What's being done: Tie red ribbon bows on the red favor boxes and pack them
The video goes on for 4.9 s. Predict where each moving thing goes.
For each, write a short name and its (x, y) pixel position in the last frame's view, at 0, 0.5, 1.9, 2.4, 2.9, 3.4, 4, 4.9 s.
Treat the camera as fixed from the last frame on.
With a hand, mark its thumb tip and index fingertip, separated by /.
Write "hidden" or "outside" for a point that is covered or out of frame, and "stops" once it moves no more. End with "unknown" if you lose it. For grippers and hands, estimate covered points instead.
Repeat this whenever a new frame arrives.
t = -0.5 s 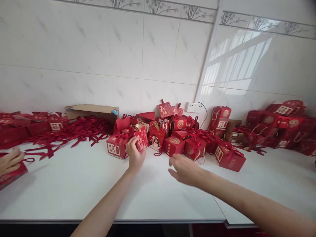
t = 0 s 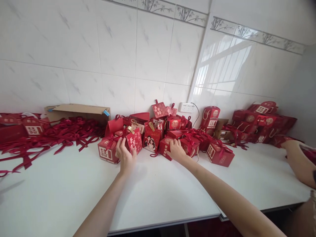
red favor box with cord handles: (169, 147) (186, 182) (185, 191) (178, 191) (178, 191) (178, 191) (180, 193) (183, 191)
red satin ribbon: hidden (172, 185) (185, 177) (180, 173) (183, 170) (188, 146) (179, 175) (175, 176)
left hand: (133, 148)/(127, 139) (169, 174)/(162, 159) (176, 180)/(171, 169) (169, 170)/(164, 172) (141, 148)/(140, 151) (181, 114)/(186, 119) (182, 184)/(172, 180) (173, 169)/(172, 175)
right hand: (166, 152)/(168, 142) (195, 195)/(190, 174) (198, 186)/(203, 188) (189, 183)/(199, 196) (218, 160)/(233, 167) (197, 123)/(197, 131) (184, 171)/(179, 174) (179, 175)/(182, 177)

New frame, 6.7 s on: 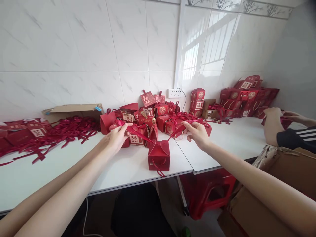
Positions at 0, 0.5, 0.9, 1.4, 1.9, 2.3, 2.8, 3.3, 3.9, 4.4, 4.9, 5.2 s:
red satin ribbon: (158, 140) (157, 140) (157, 128) (157, 116) (160, 112) (160, 104) (159, 112) (161, 111) (161, 111) (160, 109) (161, 140) (165, 150)
right hand: (183, 122)/(183, 125) (182, 117)/(175, 122) (162, 110)/(161, 114) (157, 110)/(161, 111) (157, 113)/(160, 110) (163, 106)/(165, 109) (159, 112)/(160, 114) (161, 119)/(163, 119) (165, 115)/(161, 117) (169, 108)/(168, 110) (194, 138)/(197, 135) (204, 164)/(206, 159)

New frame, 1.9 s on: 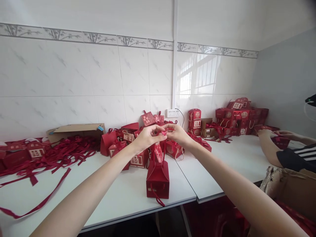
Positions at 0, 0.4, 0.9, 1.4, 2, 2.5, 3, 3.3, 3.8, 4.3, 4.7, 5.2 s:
red favor box with cord handles: (158, 181) (158, 181) (158, 181) (157, 184) (159, 184) (159, 183) (160, 184) (161, 184) (162, 187) (162, 189) stops
red satin ribbon: (160, 134) (160, 128) (160, 135) (161, 134) (161, 133) (160, 131) (162, 162) (166, 173) (162, 175) (161, 177) (162, 178) (157, 173)
left hand: (167, 136)/(164, 133) (161, 125)/(159, 128) (165, 132)/(163, 133) (165, 132)/(165, 133) (162, 129)/(163, 132) (155, 130)/(155, 132) (130, 153)/(130, 153) (130, 169)/(126, 171) (156, 177)/(150, 185) (151, 179)/(143, 187) (151, 182)/(145, 190) (152, 172)/(147, 179)
right hand: (158, 136)/(160, 132) (162, 130)/(164, 132) (159, 136)/(160, 136) (161, 141)/(163, 140) (165, 137)/(161, 138) (168, 131)/(168, 132) (194, 159)/(197, 157) (209, 189)/(210, 183) (167, 168)/(170, 179) (171, 177)/(178, 181) (172, 180)/(178, 183) (166, 169)/(166, 173)

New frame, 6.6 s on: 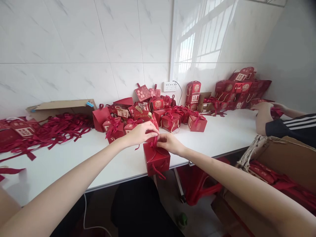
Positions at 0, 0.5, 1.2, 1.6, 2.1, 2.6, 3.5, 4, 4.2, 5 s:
red satin ribbon: (155, 142) (154, 143) (156, 144) (155, 144) (154, 145) (153, 147) (153, 149) stops
left hand: (157, 133)/(158, 135) (153, 143)/(152, 144) (156, 141)/(157, 147) (155, 140)/(159, 142) (149, 141)/(148, 148) (148, 147)/(147, 152) (148, 150)/(144, 156) (149, 147)/(141, 151) (147, 145)/(145, 152) (147, 149)/(142, 151)
right hand: (154, 144)/(154, 145) (154, 143)/(159, 138) (158, 142)/(158, 142) (156, 146)/(158, 147) (164, 145)/(161, 146) (167, 148)/(163, 149) (158, 152)/(166, 157) (160, 153)/(168, 155) (161, 152)/(169, 156) (156, 138)/(166, 141)

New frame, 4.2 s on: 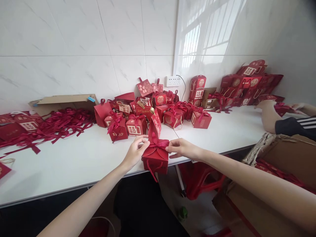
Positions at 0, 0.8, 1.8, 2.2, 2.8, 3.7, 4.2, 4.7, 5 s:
red favor box with cord handles: (156, 159) (157, 159) (159, 158) (158, 158) (158, 158) (163, 156) (163, 155) (161, 155) (156, 150)
red satin ribbon: (157, 144) (157, 146) (163, 148) (163, 144) (163, 143) (162, 144) (163, 145) (163, 145) (158, 142)
left hand: (149, 141)/(147, 148) (149, 145)/(144, 147) (159, 146)/(159, 148) (160, 145)/(159, 147) (160, 145)/(163, 142) (156, 144)/(148, 150) (155, 144)/(146, 149) (158, 147)/(153, 143) (147, 136)/(143, 130)
right hand: (163, 149)/(171, 152) (159, 134)/(169, 138) (163, 133)/(171, 145) (166, 136)/(167, 140) (166, 134)/(174, 146) (169, 141)/(178, 151) (171, 146)/(178, 155) (170, 148)/(176, 157) (161, 167)/(165, 178)

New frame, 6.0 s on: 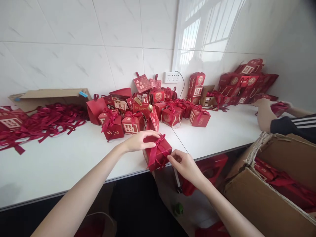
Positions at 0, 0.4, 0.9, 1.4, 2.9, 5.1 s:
red favor box with cord handles: (157, 153) (156, 152) (156, 154) (156, 154) outside hidden
left hand: (156, 145)/(162, 140) (140, 133)/(139, 145) (146, 140)/(142, 146) (144, 139)/(141, 149) outside/(300, 202) outside/(307, 215)
right hand: (167, 156)/(170, 162) (176, 132)/(180, 143) (163, 137)/(168, 144) (165, 141)/(170, 148) unknown

